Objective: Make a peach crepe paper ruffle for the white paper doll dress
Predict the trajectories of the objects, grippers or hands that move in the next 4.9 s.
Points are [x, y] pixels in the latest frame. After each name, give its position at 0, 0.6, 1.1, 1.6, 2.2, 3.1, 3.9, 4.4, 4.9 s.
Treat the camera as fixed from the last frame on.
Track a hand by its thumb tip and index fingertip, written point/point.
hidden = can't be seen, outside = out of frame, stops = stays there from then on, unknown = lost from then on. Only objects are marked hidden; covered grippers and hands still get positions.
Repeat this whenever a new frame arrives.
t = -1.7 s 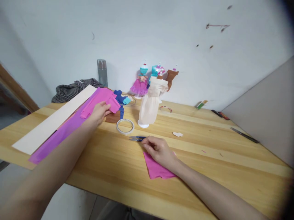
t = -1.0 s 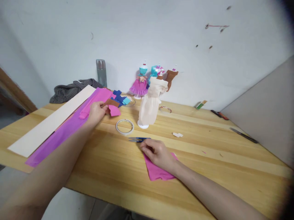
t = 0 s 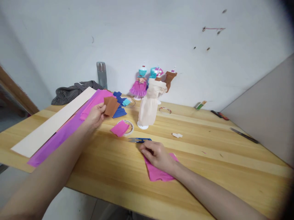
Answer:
peach crepe paper sheet: hidden hidden hidden hidden hidden hidden hidden [65, 112] [77, 103]
small brown crepe paper piece: [111, 106] [136, 132] [138, 130] [133, 144] hidden [113, 116] stops
small magenta crepe paper scrap: [120, 128] [120, 128] [120, 128] [120, 128] [123, 130] [122, 106] stops
long cream crepe paper strip: [54, 122] [54, 122] [54, 122] [54, 122] [54, 122] [54, 122] [52, 118] [69, 106] [83, 95]
left hand: [108, 105]/[112, 104] [139, 128]/[138, 128] [129, 131]/[132, 124] [143, 143]/[143, 137] [121, 135]/[118, 135] [104, 112]/[96, 106] [86, 109]/[78, 108] unknown
right hand: [142, 148]/[142, 155] [141, 142]/[139, 127] [148, 136]/[154, 137] [141, 148]/[149, 151] [142, 148]/[145, 155] [141, 150]/[144, 158] [141, 151]/[142, 159] stops

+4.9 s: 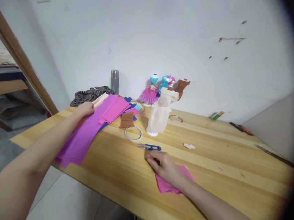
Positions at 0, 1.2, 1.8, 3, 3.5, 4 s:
peach crepe paper sheet: [94, 106] [97, 88] [86, 88] [89, 114] [92, 112] [92, 112]
small brown crepe paper piece: [127, 120] [127, 120] [127, 120] hidden [118, 101] hidden
magenta crepe paper square: [171, 182] [170, 174] [127, 119] hidden [125, 113] [128, 108]
long cream crepe paper strip: [100, 100] [56, 137] stops
long brown crepe paper strip: hidden [77, 111] [59, 112] [67, 128] [71, 125] [69, 125]
long purple crepe paper sheet: [85, 136] [85, 136] [85, 136] [85, 136] [85, 136] [73, 138]
folded magenta crepe paper sheet: [114, 110] [114, 110] [114, 110] hidden hidden [113, 95]
long dark blue crepe paper sheet: [103, 126] [103, 126] [103, 126] [103, 126] [103, 126] [109, 117]
left hand: [95, 112]/[93, 112] [92, 76]/[87, 74] [89, 72]/[86, 73] [97, 103]/[99, 101] [96, 101]/[96, 99] [113, 102]/[115, 105]
right hand: [148, 157]/[151, 166] [174, 165]/[175, 167] [130, 116]/[128, 115] unknown

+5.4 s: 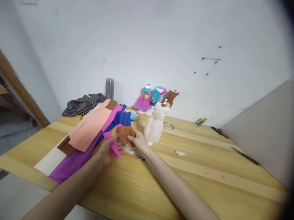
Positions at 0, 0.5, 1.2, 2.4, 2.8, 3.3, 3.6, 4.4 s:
small brown crepe paper piece: [126, 134] [122, 139] [114, 143] hidden [116, 146] hidden hidden hidden
magenta crepe paper square: [112, 144] [116, 147] [112, 153] [114, 153] [116, 154] [112, 155] [114, 156] [115, 155]
bunch of blue crepe paper scraps: [123, 119] [123, 119] [122, 118] [119, 138] [118, 132] [110, 136] [116, 137] [116, 139]
narrow magenta crepe paper scrap: hidden [119, 125] [119, 125] [119, 125] [119, 125] [119, 125] [125, 126] hidden
left hand: [118, 137]/[121, 136] [115, 134]/[122, 133] [112, 138]/[117, 136] [114, 133]/[120, 132] [115, 133]/[119, 130] [115, 135]/[116, 134] [113, 133]/[120, 134] [114, 135]/[118, 135]
right hand: [126, 137]/[125, 131] [123, 143]/[119, 137] [121, 124]/[122, 118] [124, 138]/[124, 139] [126, 132]/[122, 132] [123, 134]/[120, 136] [124, 128]/[124, 126] [121, 133]/[122, 134]

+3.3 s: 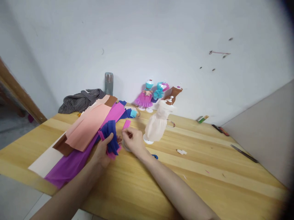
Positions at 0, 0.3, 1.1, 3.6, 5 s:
bunch of blue crepe paper scraps: [110, 136] [116, 136] [117, 138] [125, 114] [118, 116]
long purple crepe paper sheet: [70, 163] [70, 163] [70, 163] [83, 149] [82, 158]
long dark blue crepe paper sheet: [96, 142] [96, 142] [96, 142] [107, 127] [104, 131]
left hand: [115, 134]/[116, 133] [113, 132]/[120, 133] [114, 134]/[118, 133] [106, 113]/[106, 115] [116, 113]/[114, 111]
right hand: [124, 133]/[120, 135] [125, 126]/[124, 124] [121, 131]/[122, 133] [127, 112]/[129, 111] [118, 109]/[118, 110]

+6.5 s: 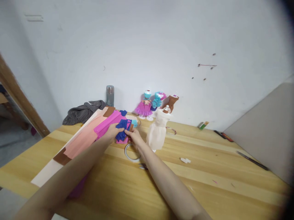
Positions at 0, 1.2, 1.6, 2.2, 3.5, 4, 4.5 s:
peach crepe paper sheet: [84, 138] [97, 114] [87, 134] [90, 138] [140, 139] [149, 172] hidden
bunch of blue crepe paper scraps: [123, 131] [116, 126] [118, 127] hidden hidden hidden hidden
long purple crepe paper sheet: [80, 186] [78, 159] [87, 172] [86, 167] stops
folded magenta crepe paper sheet: [108, 123] [112, 110] [114, 121] [113, 124] [116, 125] stops
long dark blue crepe paper sheet: [123, 113] [99, 132] [104, 146] [108, 144] stops
left hand: [126, 128]/[125, 127] [106, 121]/[105, 119] [118, 128]/[116, 124] [96, 127]/[93, 127] [122, 191]/[127, 184] [136, 200]/[133, 194] unknown
right hand: [124, 130]/[126, 132] [118, 120]/[119, 120] [118, 124]/[119, 123] [123, 131]/[117, 129] [149, 149]/[138, 139] [192, 191]/[181, 188] [198, 190]/[205, 196]

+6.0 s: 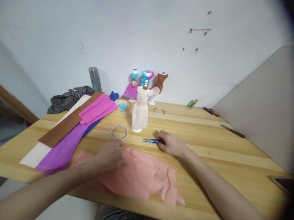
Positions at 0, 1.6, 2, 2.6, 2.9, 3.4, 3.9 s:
peach crepe paper sheet: [133, 174] [140, 167] [139, 163] [131, 156] [131, 156] [133, 154] [135, 145]
mannequin in white paper dress: [141, 109] hidden [143, 105] stops
left hand: [126, 160]/[123, 157] [131, 155]/[131, 155] [130, 151]/[129, 153] [119, 134]/[117, 136] [115, 132]/[114, 134] [130, 143]/[133, 138] [137, 126]/[138, 126]

